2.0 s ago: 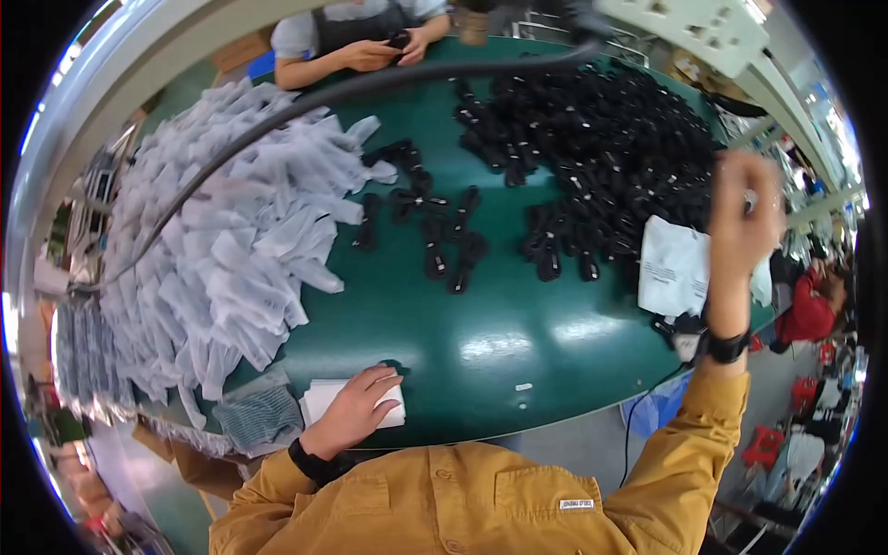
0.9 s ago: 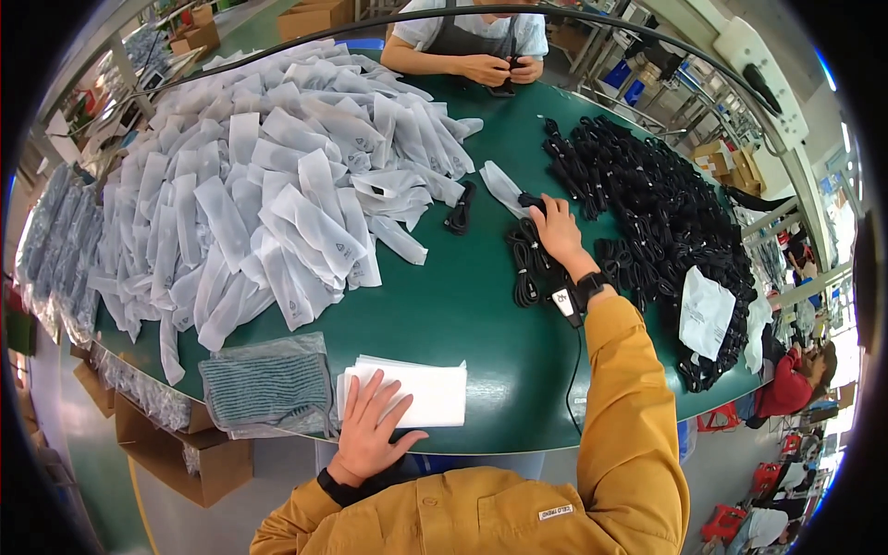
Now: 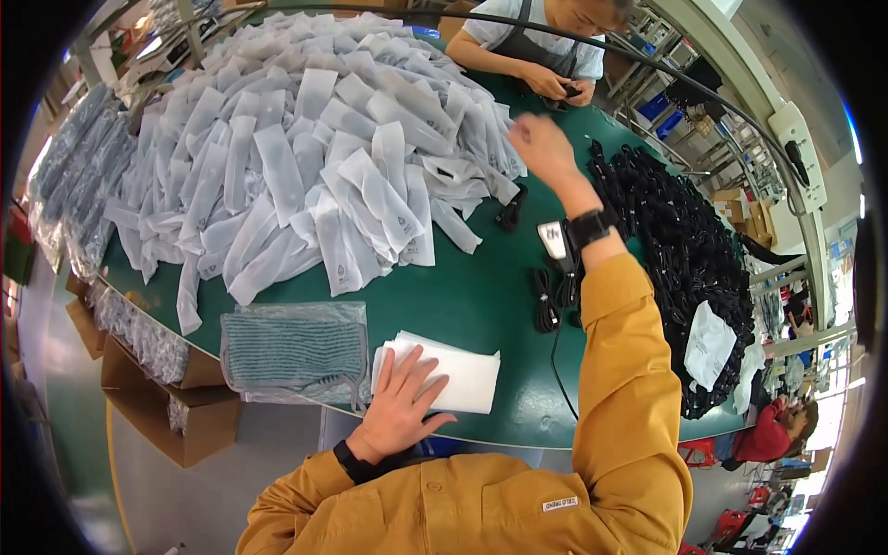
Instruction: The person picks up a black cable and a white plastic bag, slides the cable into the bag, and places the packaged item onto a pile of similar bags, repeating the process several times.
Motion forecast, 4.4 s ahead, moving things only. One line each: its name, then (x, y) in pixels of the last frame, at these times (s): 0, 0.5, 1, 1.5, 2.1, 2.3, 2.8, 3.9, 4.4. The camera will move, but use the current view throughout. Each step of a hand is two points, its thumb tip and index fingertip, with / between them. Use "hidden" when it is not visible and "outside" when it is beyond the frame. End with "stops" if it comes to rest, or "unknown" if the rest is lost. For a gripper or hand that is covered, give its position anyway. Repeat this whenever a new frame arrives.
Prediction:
coiled black cable: (512, 207) (514, 265) (524, 351) (542, 373) (535, 385) (529, 397) (522, 404) hidden hidden
coiled black cable: hidden hidden (552, 335) (552, 335) (552, 335) (552, 335) (552, 335) (538, 336) (526, 393)
white plastic bag: hidden hidden hidden (447, 371) (434, 363) (436, 364) (450, 346) (380, 304) (380, 304)
left hand: (449, 417)/(445, 381) (456, 405)/(454, 356) (441, 390)/(447, 345) (357, 358)/(352, 344) (483, 376)/(482, 370) (482, 372)/(479, 367) (489, 376)/(496, 375) (488, 389)/(493, 382) (482, 383)/(478, 382)
right hand: (506, 142)/(513, 130) (520, 273)/(522, 256) (523, 358)/(524, 333) (534, 376)/(539, 354) (530, 391)/(539, 369) (528, 400)/(535, 380) (520, 399)/(524, 396) (544, 353)/(548, 336) (537, 409)/(541, 389)

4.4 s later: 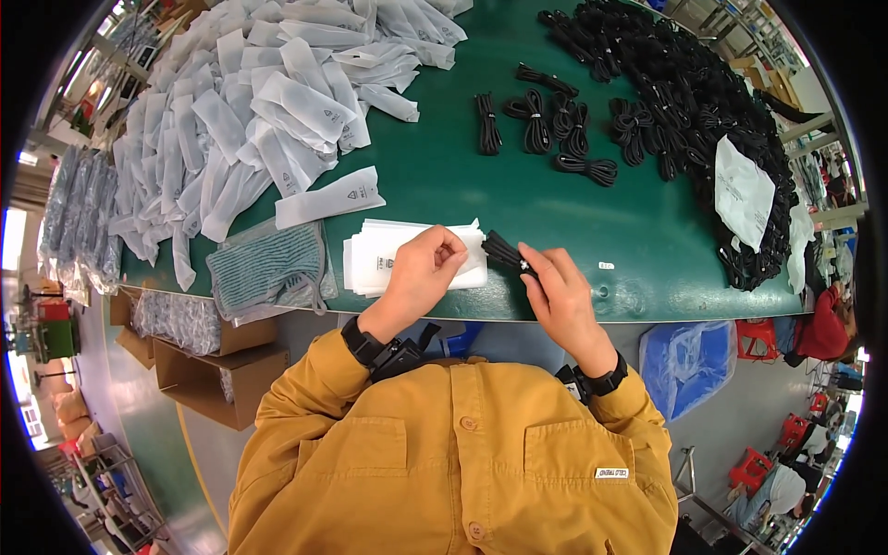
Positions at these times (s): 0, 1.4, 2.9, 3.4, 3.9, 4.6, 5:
coiled black cable: (513, 258) (491, 269) hidden hidden hidden hidden hidden
coiled black cable: (487, 123) (487, 123) (487, 123) (487, 123) (494, 114) (526, 247) (514, 270)
white plastic bag: (422, 258) (412, 251) (388, 225) (276, 145) hidden hidden hidden
left hand: (461, 256)/(456, 256) (445, 257)/(444, 253) (361, 169)/(383, 172) (222, 117)/(236, 105) (336, 186)/(333, 164) (466, 259)/(464, 257) (458, 259)/(452, 254)
right hand: (530, 275)/(524, 247) (514, 278)/(492, 259) (410, 184)/(411, 167) (358, 198)/(355, 177) (486, 133)/(492, 97) (531, 266)/(533, 234) (524, 286)/(516, 258)

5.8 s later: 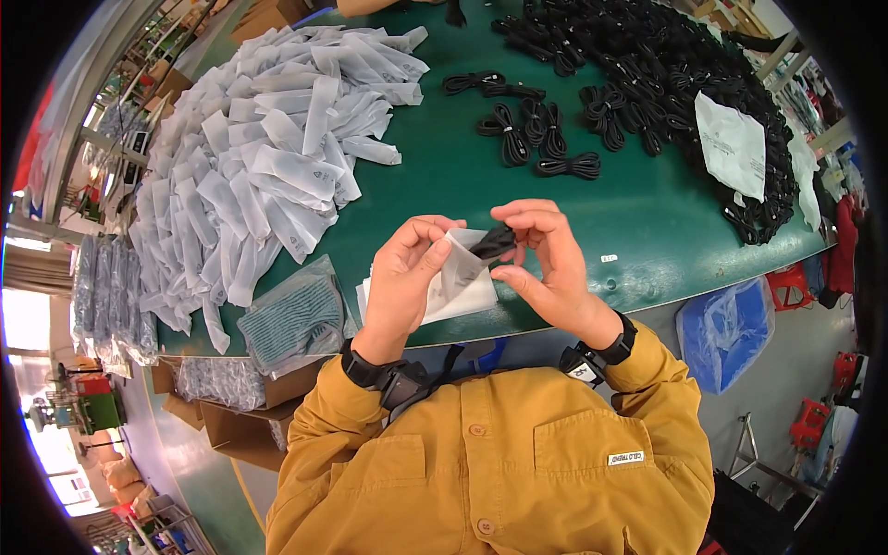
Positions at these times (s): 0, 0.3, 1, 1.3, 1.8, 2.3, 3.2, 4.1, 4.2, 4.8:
coiled black cable: (488, 247) (449, 274) hidden hidden hidden hidden hidden hidden hidden hidden
coiled black cable: (568, 165) (568, 165) (522, 233) (509, 271) (508, 280) hidden hidden hidden hidden hidden
coiled black cable: (511, 136) (511, 136) (511, 136) (511, 136) (511, 136) (511, 136) (509, 270) (468, 238) (462, 239) (454, 241)
white plastic bag: (459, 268) (452, 261) (375, 168) (375, 168) (375, 168) hidden hidden hidden hidden hidden
white plastic bag: hidden hidden (427, 292) (428, 291) (444, 265) (394, 200) (354, 183) stops
white plastic bag: hidden hidden hidden hidden hidden (427, 293) (426, 292) (453, 275) stops
left hand: (445, 241)/(445, 241) (415, 217)/(425, 217) (468, 282)/(464, 278) (459, 280)/(456, 279) (466, 279)/(465, 276) (345, 184)/(354, 173) (454, 279)/(450, 276) (444, 248)/(443, 242) (437, 243)/(438, 237) (438, 219)/(449, 217)
right hand: (498, 266)/(500, 230) (486, 252)/(479, 233) (539, 247)/(531, 221) (535, 285)/(521, 258) (509, 287)/(496, 264) (475, 216)/(463, 177) (532, 286)/(519, 256) (483, 273)/(481, 233) (477, 270)/(475, 229) (472, 258)/(466, 247)

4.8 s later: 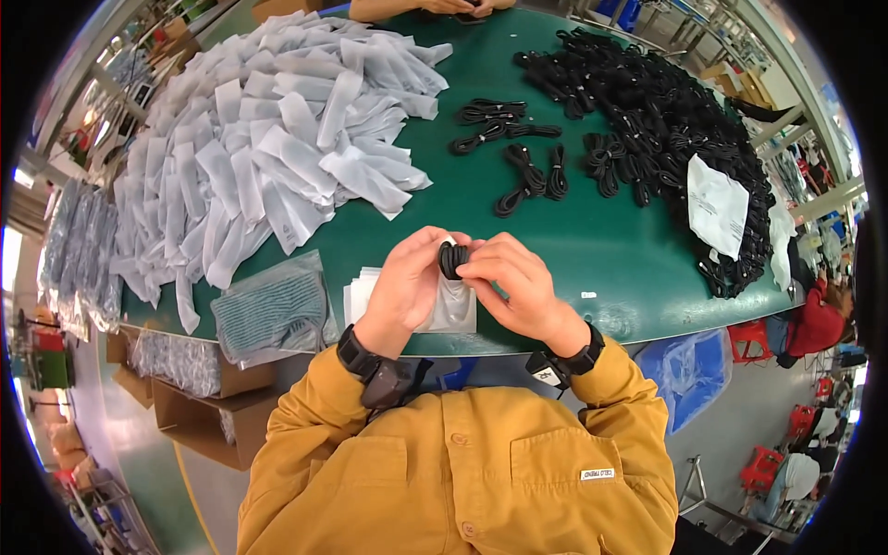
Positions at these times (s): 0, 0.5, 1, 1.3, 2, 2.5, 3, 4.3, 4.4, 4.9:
coiled black cable: (515, 198) (515, 198) (515, 198) (522, 216) (534, 252) (491, 305) (486, 310) hidden hidden hidden
coiled black cable: (524, 166) (524, 166) (524, 166) (524, 166) (524, 166) (524, 166) (524, 166) (519, 260) (508, 272) (496, 330)
white plastic bag: (452, 294) (442, 308) (442, 308) (454, 243) (354, 199) stops
white plastic bag: hidden hidden hidden (405, 304) (405, 304) (408, 303) (420, 290) (332, 215) stops
left hand: (439, 237)/(451, 237) (434, 246)/(445, 250) (433, 249)/(446, 246) (460, 262)/(460, 239) (457, 309)/(455, 304) (442, 295)/(439, 295) (458, 311)/(455, 308) (443, 296)/(439, 291) (441, 294)/(437, 291) (457, 312)/(458, 309)
right hand: (467, 279)/(467, 269) (468, 294)/(472, 284) (464, 272)/(464, 267) (490, 202)/(495, 200) (533, 257)/(534, 244) (511, 317)/(507, 293) (490, 313)/(485, 295) (533, 275)/(523, 253) (515, 293)/(509, 269) (487, 306)/(491, 314)

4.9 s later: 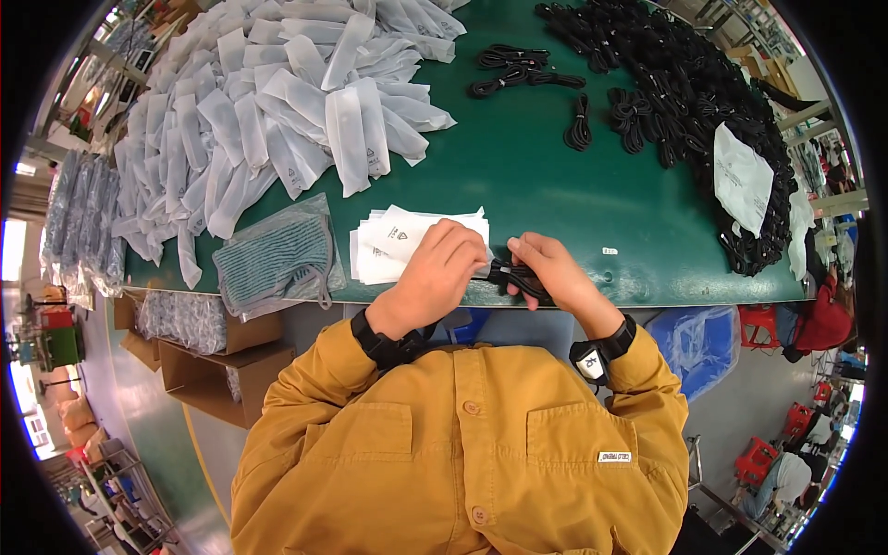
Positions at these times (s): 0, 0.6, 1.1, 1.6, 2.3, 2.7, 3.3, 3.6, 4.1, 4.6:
coiled black cable: (516, 279) (514, 220) (466, 225) hidden hidden hidden hidden hidden hidden hidden
coiled black cable: (577, 122) (577, 122) (577, 122) (585, 137) (497, 255) (495, 235) hidden hidden hidden hidden
coiled black cable: (493, 83) (493, 83) (493, 83) (493, 83) (493, 83) (493, 83) (493, 83) (493, 83) (498, 101) (530, 182)
coiled black cable: hidden hidden hidden hidden hidden hidden hidden (509, 58) (514, 66) (545, 141)
coiled black cable: hidden hidden hidden hidden hidden hidden (501, 38) (501, 38) (499, 51) (529, 123)
coiled black cable: (558, 79) (558, 79) (558, 79) (558, 79) (558, 79) (558, 79) (558, 79) (558, 79) (570, 88) (609, 157)
white plastic bag: (427, 243) (460, 194) (466, 207) (337, 180) (337, 180) (337, 180) (328, 145) (325, 131) hidden hidden
white plastic bag: hidden hidden hidden (421, 246) (422, 246) (451, 231) (307, 177) (270, 132) (266, 114) (266, 114)
left hand: (476, 257)/(477, 254) (465, 220)/(460, 215) (439, 164)/(457, 159) (471, 247)/(471, 237) (462, 239)/(460, 237) (470, 225)/(466, 223) (256, 138)/(275, 130) (226, 106)/(231, 98) (407, 236)/(409, 190) (469, 258)/(466, 247)
right hand: (507, 253)/(510, 263) (504, 234)/(514, 208) (497, 219)/(496, 188) (575, 152)/(582, 140) (519, 259)/(516, 242) (508, 241)/(500, 226) (354, 181)/(339, 166) (350, 158)/(354, 137) (494, 66)/(503, 42) (538, 146)/(539, 114)

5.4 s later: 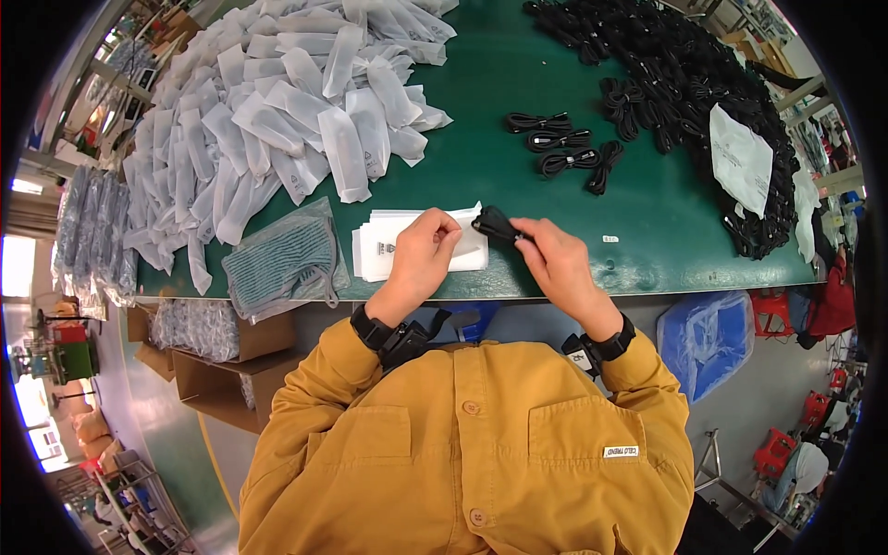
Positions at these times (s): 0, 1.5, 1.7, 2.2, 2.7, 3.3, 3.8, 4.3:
coiled black cable: (566, 161) (557, 178) (535, 201) (507, 237) (495, 254) (507, 251) hidden hidden
coiled black cable: (558, 140) (558, 140) (558, 140) (558, 140) (558, 140) (558, 140) (558, 140) (517, 171)
white plastic bag: (423, 244) (334, 141) (315, 162) (315, 162) (315, 162) (315, 162) hidden hidden
white plastic bag: hidden (423, 244) (423, 244) (424, 245) (423, 246) (451, 241) (380, 118) (375, 109)
left hand: (456, 232)/(451, 231) (355, 146)/(343, 126) (472, 251)/(471, 236) (458, 239)/(455, 237) (457, 242)/(454, 237) (470, 244)/(468, 242) (335, 106)/(349, 101) (304, 277)/(300, 261)
right hand: (528, 239)/(519, 220) (546, 205)/(557, 191) (550, 216)/(551, 199) (539, 263)/(526, 239) (535, 272)/(511, 251) (517, 258)/(506, 238) (551, 165)/(549, 138) (544, 193)/(545, 176)

